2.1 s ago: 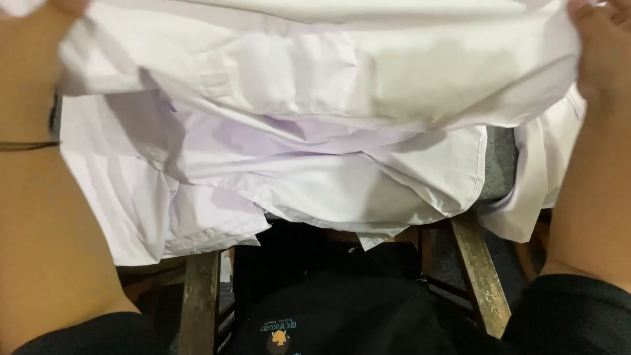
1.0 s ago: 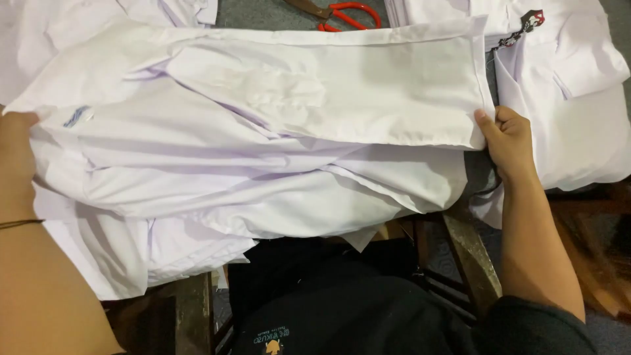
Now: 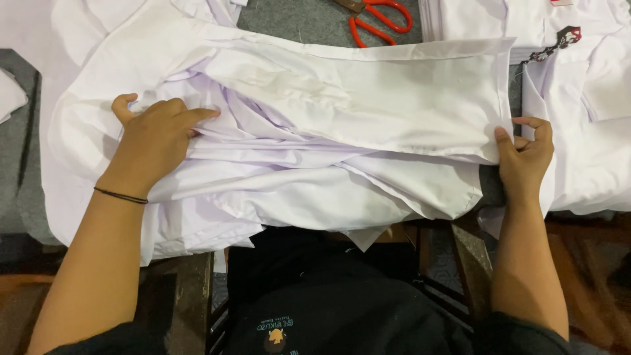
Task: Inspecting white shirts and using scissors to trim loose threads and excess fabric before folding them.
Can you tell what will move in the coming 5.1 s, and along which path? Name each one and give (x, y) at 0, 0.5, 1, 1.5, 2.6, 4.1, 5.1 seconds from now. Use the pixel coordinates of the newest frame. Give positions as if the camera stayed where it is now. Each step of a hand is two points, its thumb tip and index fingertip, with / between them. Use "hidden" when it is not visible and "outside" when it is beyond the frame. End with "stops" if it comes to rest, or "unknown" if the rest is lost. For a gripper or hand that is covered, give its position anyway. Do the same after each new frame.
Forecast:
white shirt with blue collar label: (291, 133) (289, 138) (293, 132) (288, 123) (272, 113) (263, 107) (287, 126)
red-handled scissors: (363, 12) (363, 12) (363, 12) (359, 6) (351, 23) (322, 71) (342, 22)
left hand: (180, 127)/(214, 119) (215, 94)/(225, 95) (254, 102)/(233, 61) (242, 64)/(251, 62) (237, 52)/(241, 57) (230, 32)/(232, 38) (261, 35)/(263, 30)
right hand: (500, 131)/(517, 125) (491, 136)/(513, 125) (480, 147)/(498, 129) (379, 12)/outside (345, 42)/(356, 9) (326, 78)/(339, 64) (332, 36)/(346, 22)

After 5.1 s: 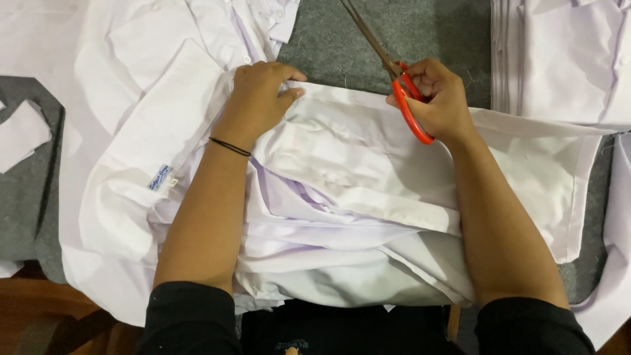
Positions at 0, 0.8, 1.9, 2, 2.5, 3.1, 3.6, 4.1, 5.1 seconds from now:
red-handled scissors: (396, 74) (382, 86) (378, 89) (377, 89) (372, 101) (367, 102) (366, 103) (363, 105) (396, 62)
left hand: (302, 90)/(304, 82) (291, 82)/(298, 78) (296, 85)/(299, 79) (296, 84)/(297, 85) (287, 76)/(287, 82) (276, 74)/(285, 78) (280, 73)/(286, 82) (281, 73)/(287, 84) (267, 62)/(281, 64)
right hand: (386, 99)/(405, 85) (388, 112)/(399, 89) (384, 114)/(395, 88) (383, 116)/(395, 87) (386, 122)/(384, 87) (379, 118)/(381, 95) (374, 115)/(384, 100) (370, 115)/(377, 99) (387, 88)/(411, 58)

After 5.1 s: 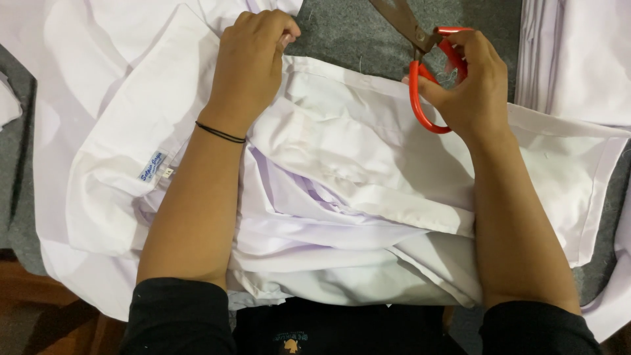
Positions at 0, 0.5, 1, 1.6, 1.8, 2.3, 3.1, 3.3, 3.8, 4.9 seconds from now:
red-handled scissors: (423, 46) (420, 48) (412, 54) (407, 58) (406, 59) (408, 58) (389, 77) (380, 85) (380, 86) (363, 84)
left hand: (277, 38)/(293, 41) (308, 78)/(307, 64) (281, 60)/(305, 68) (302, 82)/(306, 81) (288, 71)/(305, 85) (278, 29)/(287, 44) (298, 48)/(295, 60) (295, 46)/(293, 59) (282, 68)/(295, 57) (283, 52)/(295, 58)
right hand: (410, 76)/(441, 43) (411, 77)/(436, 43) (406, 86)/(429, 55) (403, 88)/(422, 59) (403, 88)/(421, 59) (398, 92)/(422, 53) (393, 107)/(405, 69) (391, 113)/(398, 77) (388, 110)/(397, 78) (376, 111)/(381, 76)

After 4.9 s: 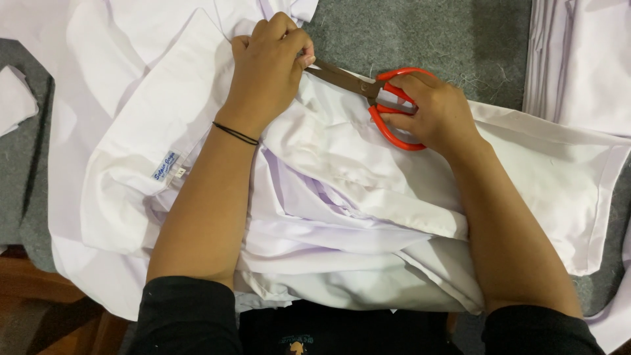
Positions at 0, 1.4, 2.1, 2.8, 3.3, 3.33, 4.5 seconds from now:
red-handled scissors: (373, 90) (410, 61) (410, 61) (393, 80) (395, 83) (395, 84) (390, 92)
left hand: (296, 56)/(307, 63) (247, 22)/(254, 11) (310, 70)/(316, 75) (293, 52)/(306, 55) (319, 75)/(321, 72) (319, 75)/(320, 72) (310, 85)/(316, 73)
right hand: (385, 116)/(391, 82) (402, 91)/(424, 59) (401, 90)/(425, 60) (397, 109)/(406, 71) (401, 112)/(412, 77) (401, 112)/(413, 77) (400, 115)/(402, 79)

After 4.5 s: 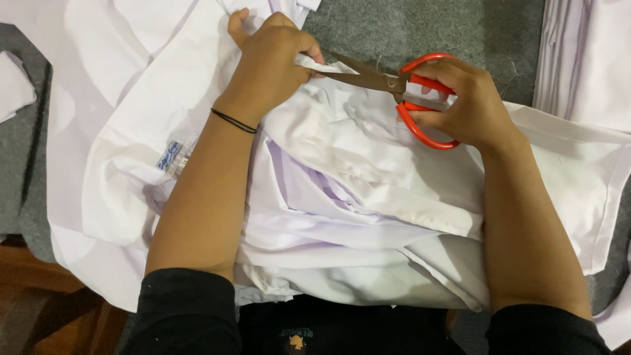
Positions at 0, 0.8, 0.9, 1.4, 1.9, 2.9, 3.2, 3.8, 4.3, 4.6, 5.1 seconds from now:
white shirt with blue collar label: (335, 182) (333, 182) (333, 183) (333, 183) (332, 182) (332, 182) (331, 182) (333, 182) (344, 187) stops
red-handled scissors: (398, 85) (401, 89) (401, 89) (400, 90) (401, 87) (396, 88) (404, 81) (447, 45) (455, 44) (471, 42) (482, 80)
left hand: (315, 76)/(322, 65) (317, 75)/(321, 64) (318, 75)/(321, 64) (319, 75)/(321, 64) (321, 75)/(320, 68) (325, 76)/(322, 66) (326, 73)/(321, 66) (301, 73)/(329, 59) (377, 92)/(385, 77) (380, 81)/(384, 83) (375, 78)/(377, 86)
right hand: (408, 109)/(411, 72) (415, 111)/(422, 85) (414, 109)/(422, 88) (413, 109)/(431, 98) (413, 110)/(417, 78) (408, 106)/(421, 87) (411, 106)/(422, 74) (433, 76)/(460, 53) (436, 71)/(468, 57) (448, 72)/(482, 58) (479, 109)/(503, 80)

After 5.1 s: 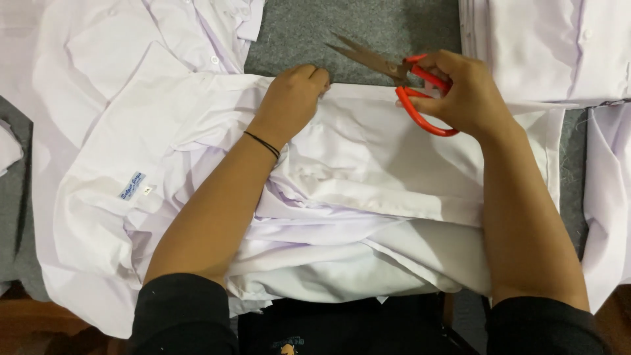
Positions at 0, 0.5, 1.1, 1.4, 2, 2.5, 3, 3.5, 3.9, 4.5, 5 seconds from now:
red-handled scissors: (400, 73) (396, 99) (381, 99) (383, 99) (384, 99) (385, 99) (392, 95) (394, 100) (387, 101) (380, 97) (391, 85)
left hand: (314, 87)/(317, 94) (309, 81)/(317, 83) (301, 77)/(311, 77) (300, 77)/(310, 77) (300, 77)/(310, 78) (300, 77)/(310, 77) (321, 86)/(322, 80) (306, 84)/(316, 87) (310, 81)/(316, 85) (303, 83)/(318, 84) (301, 67)/(308, 67)
right hand: (404, 98)/(419, 70) (411, 120)/(406, 90) (398, 119)/(397, 94) (398, 116)/(408, 101) (398, 116)/(400, 94) (397, 114)/(408, 98) (408, 115)/(410, 89) (412, 119)/(405, 93) (406, 119)/(397, 93) (396, 115)/(390, 94) (404, 108)/(408, 83)

